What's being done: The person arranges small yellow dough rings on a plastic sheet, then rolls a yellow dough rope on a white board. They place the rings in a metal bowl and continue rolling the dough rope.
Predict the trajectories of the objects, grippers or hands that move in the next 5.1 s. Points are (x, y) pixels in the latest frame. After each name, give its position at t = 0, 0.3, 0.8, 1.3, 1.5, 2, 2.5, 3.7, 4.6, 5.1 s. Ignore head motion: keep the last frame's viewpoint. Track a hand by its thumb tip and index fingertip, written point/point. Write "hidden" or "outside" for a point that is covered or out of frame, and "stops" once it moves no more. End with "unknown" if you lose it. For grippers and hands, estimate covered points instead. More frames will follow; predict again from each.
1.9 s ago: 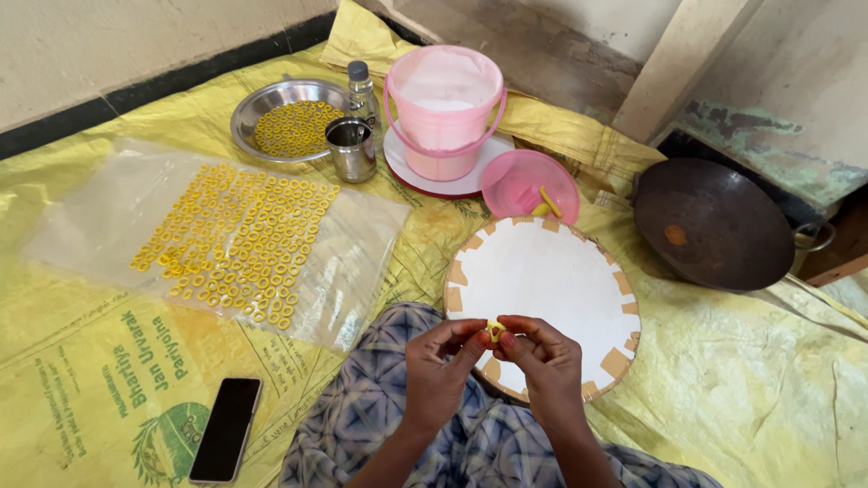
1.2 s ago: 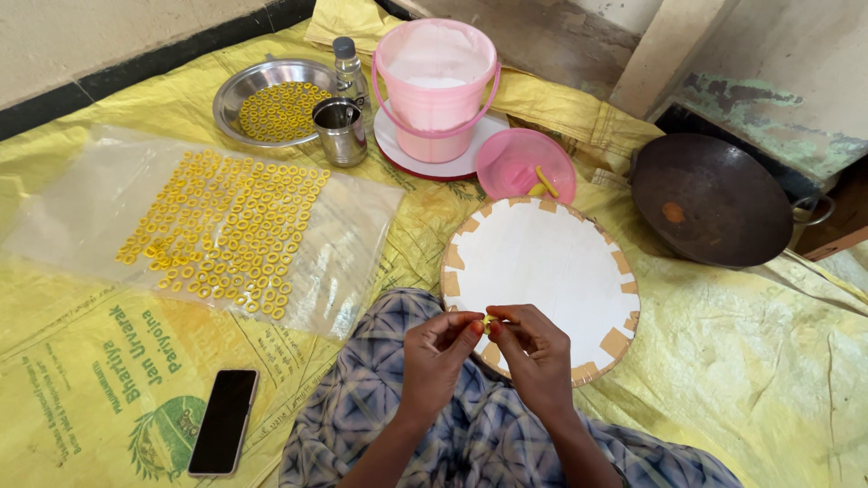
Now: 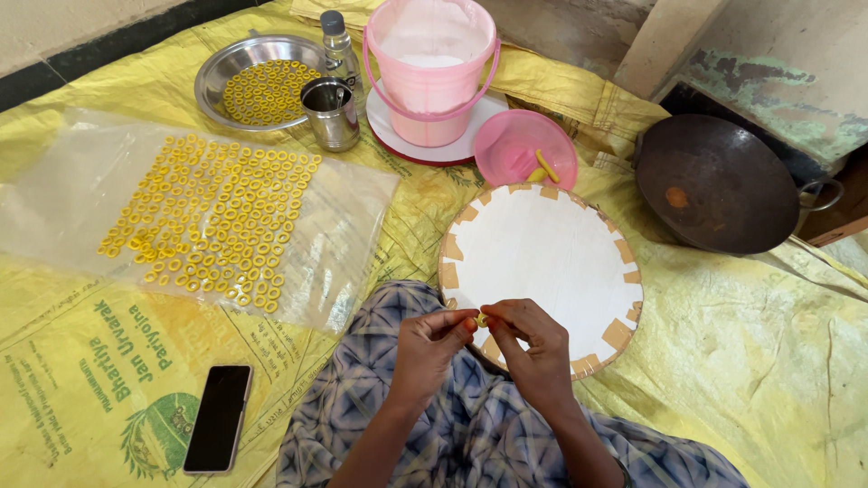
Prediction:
small yellow dough ring: (481, 320) (479, 320) (477, 320) (475, 318) (472, 324) (476, 317) (475, 317) (470, 314) (505, 294) (355, 266)
left hand: (472, 322)/(477, 313) (473, 321)/(477, 311) (471, 319)/(475, 320) (474, 320)/(473, 318) (468, 316)/(472, 317) (466, 316)/(473, 305) (468, 316)/(473, 307) (459, 311)/(466, 306) (339, 290)/(338, 280) (349, 306)/(335, 288)
right hand: (493, 321)/(485, 308) (489, 322)/(481, 309) (486, 324)/(482, 307) (486, 318)/(480, 307) (487, 317)/(481, 307) (489, 317)/(482, 308) (486, 318)/(482, 308) (485, 315)/(477, 307) (518, 276)/(503, 266) (352, 246)/(348, 247)

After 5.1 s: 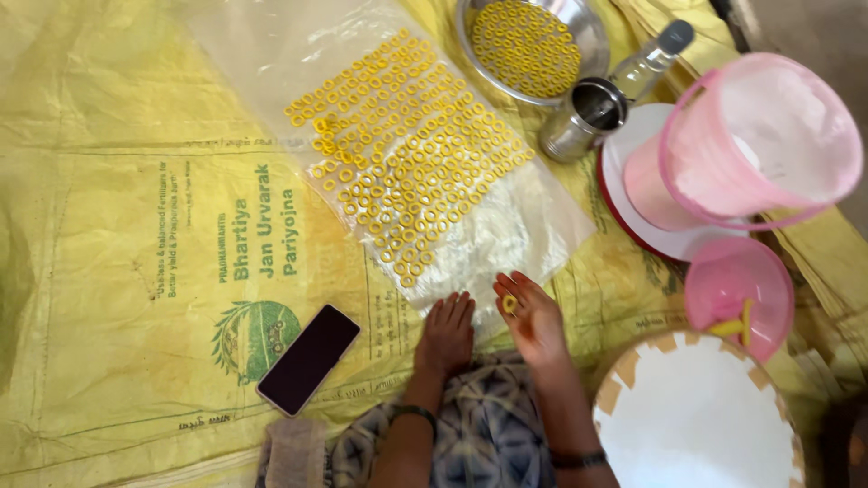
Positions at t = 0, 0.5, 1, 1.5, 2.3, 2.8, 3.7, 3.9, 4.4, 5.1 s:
small yellow dough ring: (510, 304) (449, 260) (447, 256) (447, 257) hidden hidden hidden hidden hidden hidden
left hand: (470, 329)/(469, 301) (467, 328)/(463, 300) (466, 327)/(465, 296) (466, 328)/(465, 295) (467, 327)/(464, 297) (468, 326)/(469, 298) (561, 317)/(547, 313) (645, 466)/(660, 432) outside/(693, 468) outside/(693, 465)
right hand: (524, 285)/(515, 277) (478, 235)/(464, 226) (452, 255)/(455, 249) (448, 255)/(451, 250) (449, 243)/(454, 240) (663, 400)/(651, 399) outside outside outside outside

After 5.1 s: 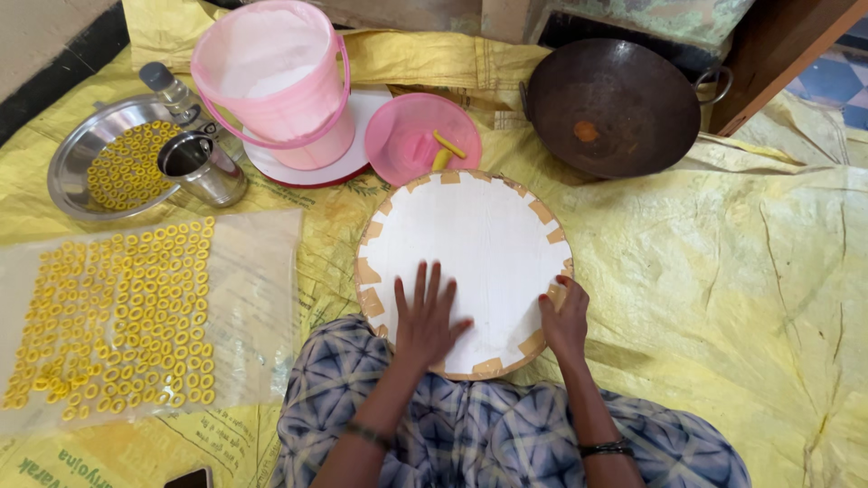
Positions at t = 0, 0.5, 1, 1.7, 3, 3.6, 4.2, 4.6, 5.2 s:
left hand: (472, 319)/(451, 277) (480, 311)/(461, 265) (486, 326)/(465, 283) (469, 290)/(449, 252) (466, 307)/(446, 267) (452, 307)/(429, 270) (451, 336)/(432, 295) (471, 318)/(452, 275) (478, 287)/(457, 249)

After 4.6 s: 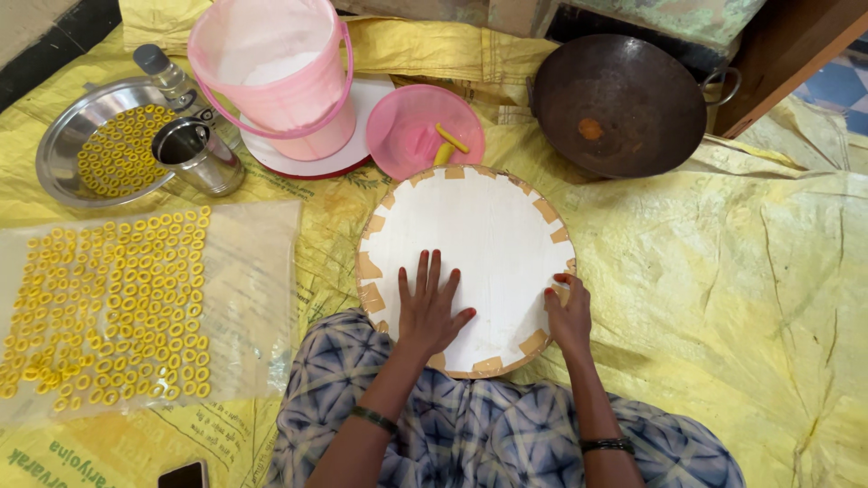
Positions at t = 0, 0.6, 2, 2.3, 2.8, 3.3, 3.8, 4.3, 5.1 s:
left hand: (472, 315)/(454, 271) (479, 284)/(459, 245) (514, 301)/(499, 254) (503, 375)/(486, 321) (477, 366)/(456, 315) (453, 335)/(427, 287) (458, 322)/(432, 276) (472, 304)/(446, 257) (592, 270)/(598, 271)
right hand: (549, 291)/(559, 277) (550, 289)/(558, 278) (549, 286)/(554, 279) (549, 287)/(553, 279) (551, 290)/(554, 284) (552, 290)/(555, 284) (551, 287)/(552, 280) (550, 286)/(551, 283) (636, 273)/(629, 266)

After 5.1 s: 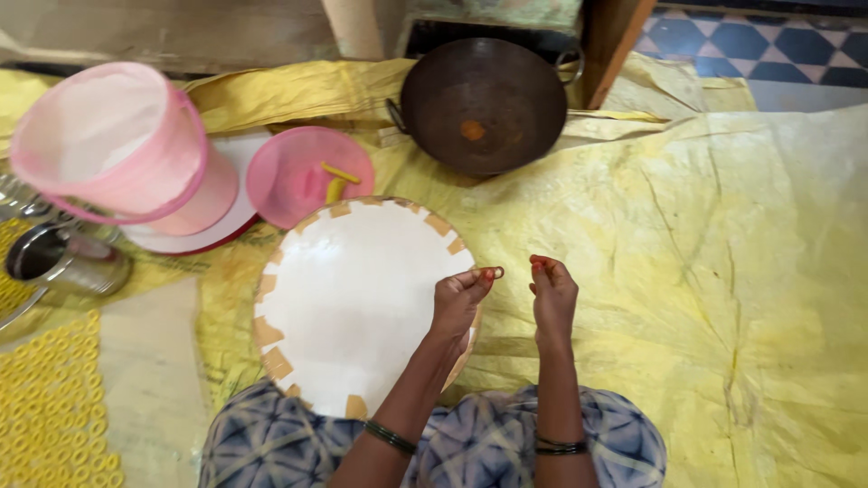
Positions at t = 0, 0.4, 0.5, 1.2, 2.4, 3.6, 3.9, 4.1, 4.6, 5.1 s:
yellow dough rope: (340, 174) (340, 174) (340, 174) (340, 174) hidden (382, 250) (371, 303) (369, 303) (378, 251) (375, 302)
left hand: (493, 274)/(500, 272) (507, 249)/(497, 264) (503, 246)/(495, 264) (509, 255)/(506, 254) (355, 186)/(357, 179) (388, 261)/(385, 244) (415, 332)/(389, 290) (415, 344)/(388, 300) (431, 225)/(401, 192) (435, 337)/(411, 291)
right hand: (537, 264)/(531, 258) (560, 255)/(554, 249) (562, 255)/(554, 249) (602, 251)/(555, 233) (525, 289)/(528, 283) (517, 263)/(515, 258) (490, 276)/(489, 271) (484, 277)/(484, 270) (490, 267)/(494, 259) (484, 272)/(480, 268)

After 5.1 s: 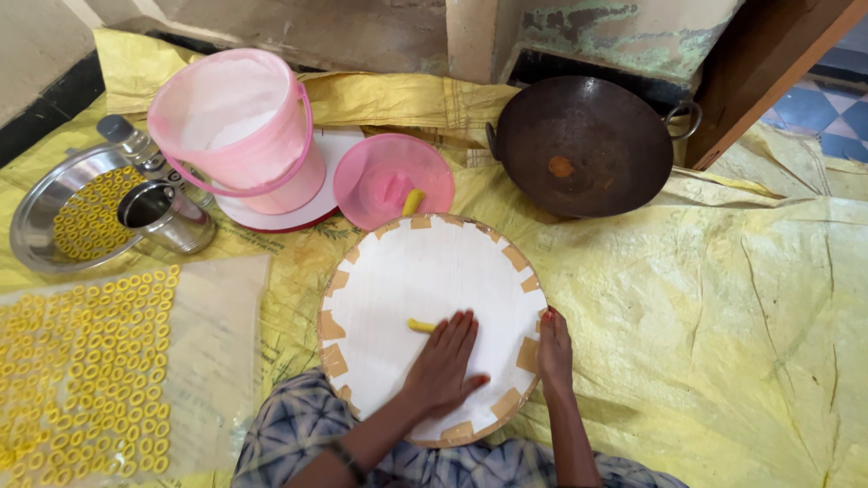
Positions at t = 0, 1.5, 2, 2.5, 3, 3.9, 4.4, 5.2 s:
yellow dough rope: (437, 329) (455, 294) (460, 314) (458, 307) (457, 313) (449, 284) (428, 348) (419, 330)
left hand: (488, 377)/(471, 323) (519, 290)/(491, 247) (492, 333)/(466, 280) (492, 308)/(468, 262) (489, 320)/(459, 272) (472, 255)/(451, 214) (442, 370)/(416, 317) (436, 349)/(418, 298)

